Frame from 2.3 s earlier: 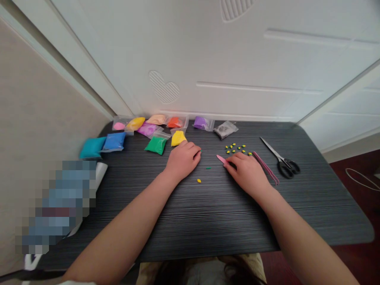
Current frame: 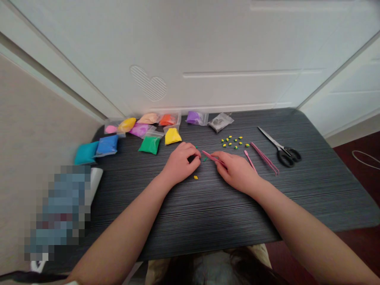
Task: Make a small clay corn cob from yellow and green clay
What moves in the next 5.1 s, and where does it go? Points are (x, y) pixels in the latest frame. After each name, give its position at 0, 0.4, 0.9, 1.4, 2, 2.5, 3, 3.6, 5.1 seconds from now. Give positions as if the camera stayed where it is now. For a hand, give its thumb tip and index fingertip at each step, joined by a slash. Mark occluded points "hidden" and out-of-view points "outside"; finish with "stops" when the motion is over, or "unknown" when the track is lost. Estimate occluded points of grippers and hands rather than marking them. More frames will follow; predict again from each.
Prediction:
pink plastic clay knife: (213, 158) (210, 160) (211, 161) (209, 160) (207, 160) (206, 159) (214, 152) (214, 152) (207, 149)
small green clay leaf: (203, 161) (203, 161) (203, 161) (203, 161) (203, 161) (203, 161) (203, 161) (203, 161) (194, 162)
left hand: (200, 158)/(201, 159) (198, 155)/(203, 154) (199, 158)/(205, 157) (196, 154)/(201, 152) (197, 154)/(201, 153) (195, 153)/(200, 153) (201, 162)/(205, 159) (196, 152)/(197, 151) (191, 162)/(195, 148)
right hand: (219, 163)/(211, 158) (218, 166)/(209, 161) (217, 166)/(209, 161) (215, 167)/(209, 163) (214, 167)/(210, 165) (214, 166)/(208, 162) (222, 159)/(214, 152) (219, 160)/(215, 155) (198, 164)/(195, 161)

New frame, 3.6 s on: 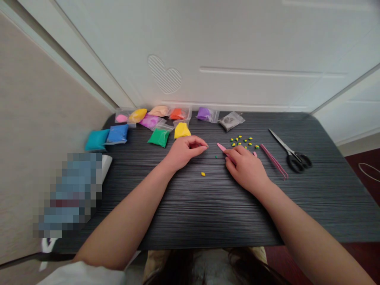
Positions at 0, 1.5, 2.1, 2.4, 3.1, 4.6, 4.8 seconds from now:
small green clay leaf: (216, 157) (205, 158) (204, 157) (204, 157) (203, 157) hidden hidden
left hand: (206, 148)/(207, 147) (201, 158)/(206, 144) (201, 159)/(207, 145) (201, 158)/(206, 144) (201, 156)/(204, 144) (199, 155)/(202, 141) (199, 150)/(201, 140)
right hand: (229, 159)/(224, 153) (208, 160)/(205, 157) (207, 161)/(204, 159) (209, 160)/(205, 160) (208, 160)/(204, 160) (208, 156)/(207, 157) (211, 153)/(210, 153)

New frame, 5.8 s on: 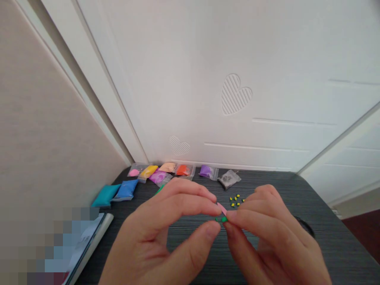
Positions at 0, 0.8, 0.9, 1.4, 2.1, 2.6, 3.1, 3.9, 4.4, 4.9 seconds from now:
small green clay leaf: (224, 219) hidden hidden hidden (240, 210) (238, 211) (235, 213) (239, 213) (238, 215) (234, 217)
left hand: (204, 225)/(221, 212) (220, 223)/(238, 210) (225, 221)/(240, 210) (231, 222)/(240, 213) (232, 224)/(238, 213) (233, 228)/(240, 209) (226, 219)/(237, 209) (227, 222)/(237, 215) (221, 218)/(232, 211) (229, 218)/(236, 216)
right hand: (230, 225)/(227, 222) (235, 220)/(241, 207) (237, 219)/(244, 205) (236, 220)/(246, 206) (234, 220)/(244, 202) (239, 214)/(246, 201) (236, 222)/(243, 202) (240, 220)/(241, 214) (237, 225)/(241, 218) (234, 225)/(239, 218)

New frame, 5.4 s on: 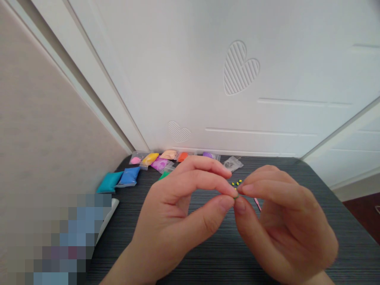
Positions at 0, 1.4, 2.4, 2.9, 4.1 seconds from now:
small green clay leaf: (237, 196) (189, 165) (186, 164) hidden (237, 191)
small yellow clay cob: (205, 224) (205, 224) (194, 219) (237, 172) hidden
left hand: (230, 197)/(240, 197) (182, 164)/(187, 157) (180, 163)/(186, 157) unknown
right hand: (238, 202)/(245, 193) (210, 214)/(205, 213) (200, 220)/(198, 221) (239, 176)/(240, 168) (247, 196)/(251, 182)

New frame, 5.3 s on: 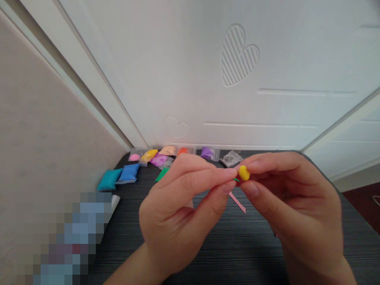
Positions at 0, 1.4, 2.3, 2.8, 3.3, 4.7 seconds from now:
small green clay leaf: (237, 180) (239, 181) (243, 181) (234, 174) hidden (208, 207)
small yellow clay cob: (244, 173) (243, 175) (243, 173) (235, 167) (202, 207) (207, 205)
left hand: (225, 187)/(240, 177) (228, 187)/(244, 177) (231, 192)/(244, 182) (197, 172)/(205, 162) unknown
right hand: (243, 189)/(249, 169) (239, 191)/(247, 170) (242, 185)/(247, 165) (237, 179)/(235, 164) (205, 210)/(200, 209) (251, 275)/(244, 267)

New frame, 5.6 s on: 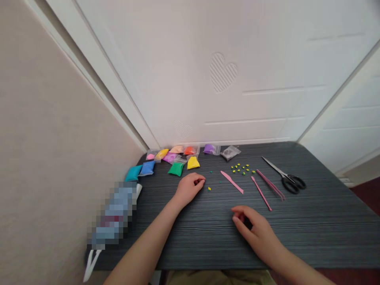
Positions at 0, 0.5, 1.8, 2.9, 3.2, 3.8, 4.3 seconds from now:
small green clay leaf: (210, 190) (210, 190) (205, 149) (215, 156) (218, 153) (215, 153) (215, 151)
small yellow clay cob: (210, 188) (210, 188) (204, 144) (214, 151) (217, 147) stops
left hand: (202, 182)/(205, 181) (205, 186)/(210, 185) (191, 145)/(196, 135) (200, 152)/(207, 142) (202, 155)/(206, 146) (203, 153)/(207, 146) (208, 153)/(206, 143)
right hand: (235, 219)/(230, 212) (217, 193)/(213, 189) (221, 147)/(214, 135) (218, 155)/(211, 143) (218, 150)/(213, 136) stops

